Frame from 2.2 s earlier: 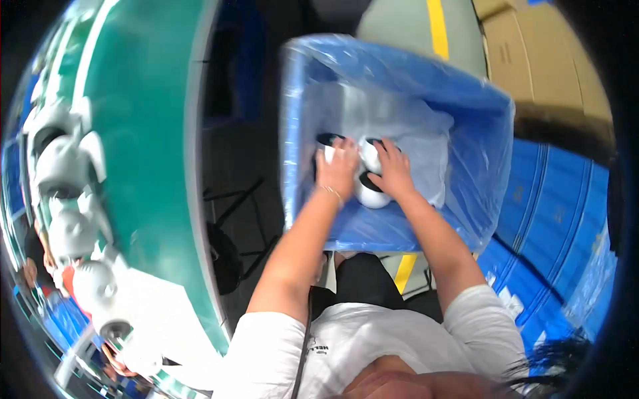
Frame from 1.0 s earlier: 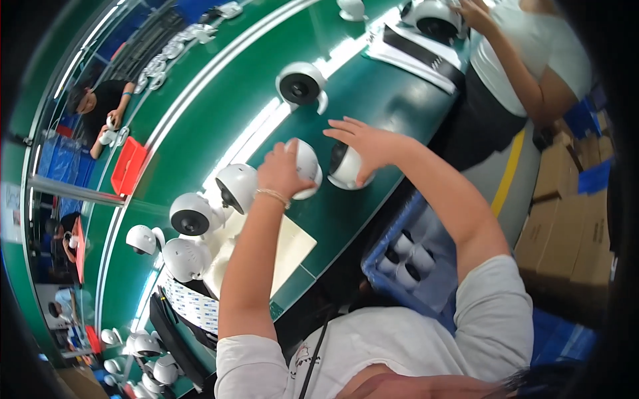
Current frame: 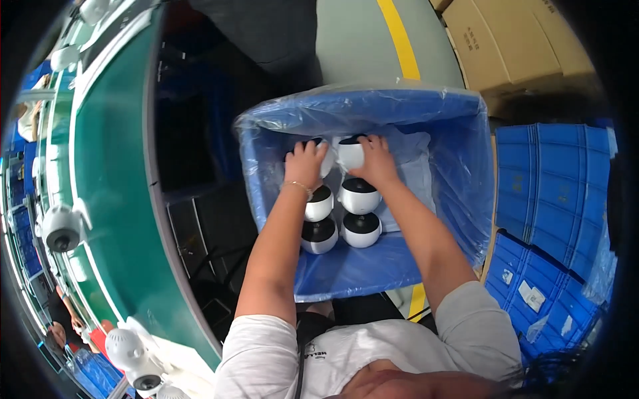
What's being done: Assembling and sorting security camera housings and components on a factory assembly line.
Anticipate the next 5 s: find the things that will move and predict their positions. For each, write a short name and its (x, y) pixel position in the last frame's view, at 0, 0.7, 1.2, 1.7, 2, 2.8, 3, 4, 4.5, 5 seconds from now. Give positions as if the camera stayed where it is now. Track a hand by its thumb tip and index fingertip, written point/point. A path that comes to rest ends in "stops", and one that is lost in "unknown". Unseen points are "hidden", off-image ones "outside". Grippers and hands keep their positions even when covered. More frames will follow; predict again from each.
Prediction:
white camera with black face: (318, 157) (307, 165) stops
white camera with black face: outside outside outside (131, 363) (129, 355) (278, 377) (404, 256) (408, 226) (402, 224) (395, 220)
white camera with black face: (127, 349) (127, 349) (127, 349) (136, 341) (141, 341) (441, 226) (433, 207) (426, 208) stops
left hand: (316, 179)/(325, 144) (335, 238)/(325, 221) outside (122, 350)/(120, 354) (131, 346)/(115, 340) (288, 352)/(271, 344) (386, 274)/(409, 242) (409, 252)/(425, 227) (396, 244)/(412, 222) (404, 233)/(413, 222)
right hand: (354, 172)/(360, 140) (355, 230)/(350, 210) (185, 365)/(167, 364) (156, 349)/(115, 328) (165, 348)/(119, 328) (435, 247)/(471, 209) (432, 225)/(455, 192) (426, 225)/(439, 199) stops

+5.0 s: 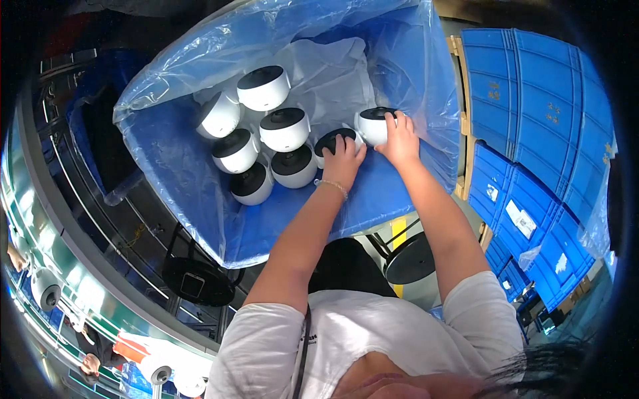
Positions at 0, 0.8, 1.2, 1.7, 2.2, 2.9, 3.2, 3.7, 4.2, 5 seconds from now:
white camera with black face: (157, 369) (157, 369) (157, 369) (157, 369) (150, 359) (147, 358) (151, 354) (148, 373) (363, 97) (330, 115)
white camera with black face: (189, 382) (189, 382) (189, 382) (189, 382) (183, 379) (180, 378) (180, 378) outside (213, 313) (284, 249)
left hand: (353, 159)/(362, 145) (349, 160)/(363, 144) (302, 290)/(291, 262) (221, 397)/(215, 397) (186, 373)/(173, 376) (191, 371)/(167, 372) (193, 367)/(168, 372) (174, 391)/outside (260, 292)/(223, 278) (314, 254)/(288, 218)
right hand: (381, 147)/(388, 113) (375, 147)/(387, 114) (333, 234)/(323, 210) (177, 371)/(165, 374) (152, 359)/(133, 358) (152, 353)/(134, 359) (156, 348)/(138, 357) (185, 382)/(122, 372) (358, 124)/(397, 72) (338, 238)/(309, 203)

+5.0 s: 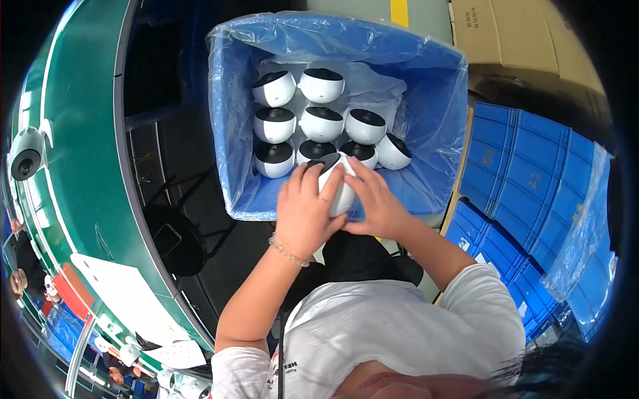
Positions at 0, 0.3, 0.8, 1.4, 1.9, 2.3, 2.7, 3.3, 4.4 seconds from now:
white camera with black face: (335, 184) (377, 183) (410, 106) (400, 111) (396, 118) (395, 112) (401, 115) stops
white camera with black face: (146, 371) (146, 371) (146, 371) (146, 371) (146, 371) (146, 371) (146, 371) (146, 371) (93, 300)
white camera with black face: outside outside outside outside outside outside outside outside (127, 361)
left hand: (336, 215)/(339, 167) (379, 216)/(397, 169) (329, 240)/(329, 209) (368, 173)/(375, 148) (372, 137)/(382, 127) (368, 143)/(378, 125) (268, 277)/(259, 256) (118, 347)/(115, 355) (126, 333)/(117, 335)
right hand: (353, 214)/(349, 168) (370, 216)/(380, 166) (403, 125)/(431, 98) (396, 128)/(415, 104) (403, 138)/(402, 112) (401, 128)/(398, 100) (339, 226)/(331, 210) (157, 293)/(138, 285) (98, 290)/(86, 298)

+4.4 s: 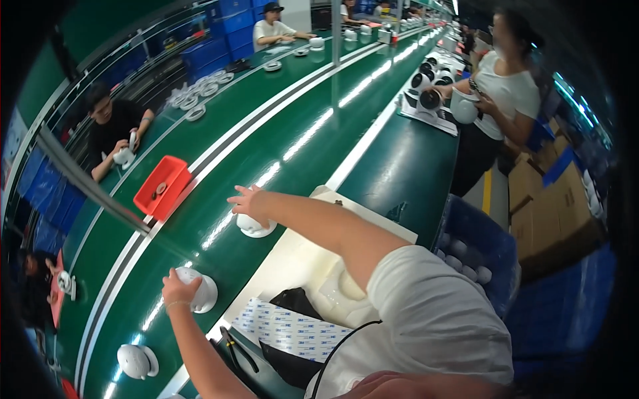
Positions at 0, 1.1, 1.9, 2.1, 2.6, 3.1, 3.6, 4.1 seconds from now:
white camera with black face: (255, 219) (426, 219) (483, 248) (473, 250) (475, 251) (475, 251) (475, 251) (469, 257)
white camera with black face: (194, 289) (325, 265) (461, 272) (453, 278) (468, 264) (485, 268) (501, 270) (493, 257)
left hand: (200, 282)/(171, 268) (315, 303)/(284, 247) (471, 276)/(465, 250) (468, 278)/(460, 251) (477, 268)/(477, 247) (494, 269)/(499, 249) (484, 257)/(487, 247) (467, 265)/(476, 257)
right hand: (266, 225)/(235, 209) (446, 214)/(422, 206) (481, 260)/(488, 241) (471, 263)/(476, 247) (480, 276)/(478, 255) (486, 275)/(495, 253) (497, 273)/(515, 259) (488, 264)/(505, 252)

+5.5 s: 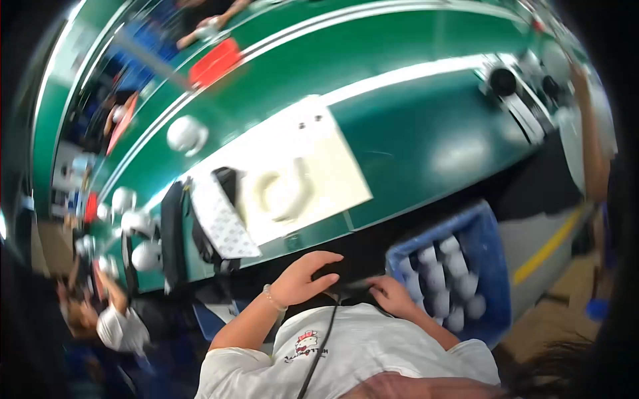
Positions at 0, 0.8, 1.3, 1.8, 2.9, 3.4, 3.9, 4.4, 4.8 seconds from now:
white camera with black face: (186, 135) (186, 135) (214, 113) (266, 164) (255, 184) stops
sheet of adhesive rubber pads: (220, 217) (220, 217) (220, 217) (226, 208) (203, 244) (213, 245) (210, 251) (219, 237) (221, 234)
left hand: (337, 280)/(341, 260) (204, 271)/(204, 265) (201, 266)/(201, 261) (203, 199)/(200, 198) (177, 254)/(178, 219) (203, 249)/(197, 240) (205, 252)/(199, 241) (208, 246)/(206, 234) (211, 245)/(208, 232)
right hand: (375, 290)/(372, 281) (209, 160)/(211, 159) (227, 139)/(225, 134) (290, 130)/(288, 134) (220, 235)/(201, 240) (206, 254)/(198, 232) (199, 251)/(196, 242) (212, 242)/(207, 237) (213, 243)/(207, 238)

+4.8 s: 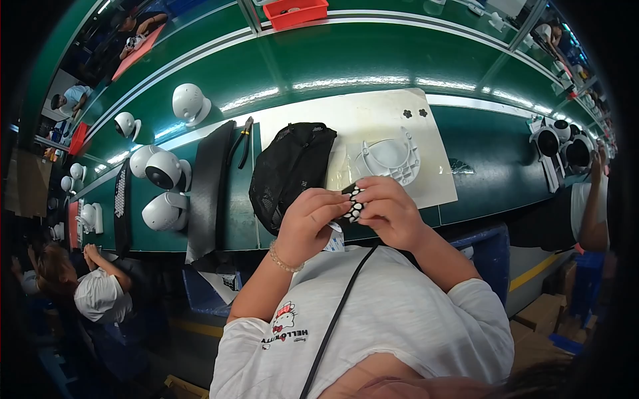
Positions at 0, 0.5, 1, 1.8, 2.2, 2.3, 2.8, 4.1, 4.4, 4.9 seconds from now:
left hand: (328, 217)/(347, 203) (332, 216)/(350, 203) (353, 212)/(333, 212) (362, 214)/(342, 213) (374, 213)/(365, 208) (372, 214)/(363, 210) (370, 214)/(361, 211) (364, 218)/(362, 212) stops
right hand: (360, 219)/(365, 212) (355, 219)/(356, 209) (360, 205)/(370, 182) (382, 206)/(396, 188) (415, 137)/(429, 108) (411, 139)/(422, 109) (412, 141)/(414, 111) (371, 155)/(368, 130) (378, 162)/(366, 145) (388, 179)/(389, 176)

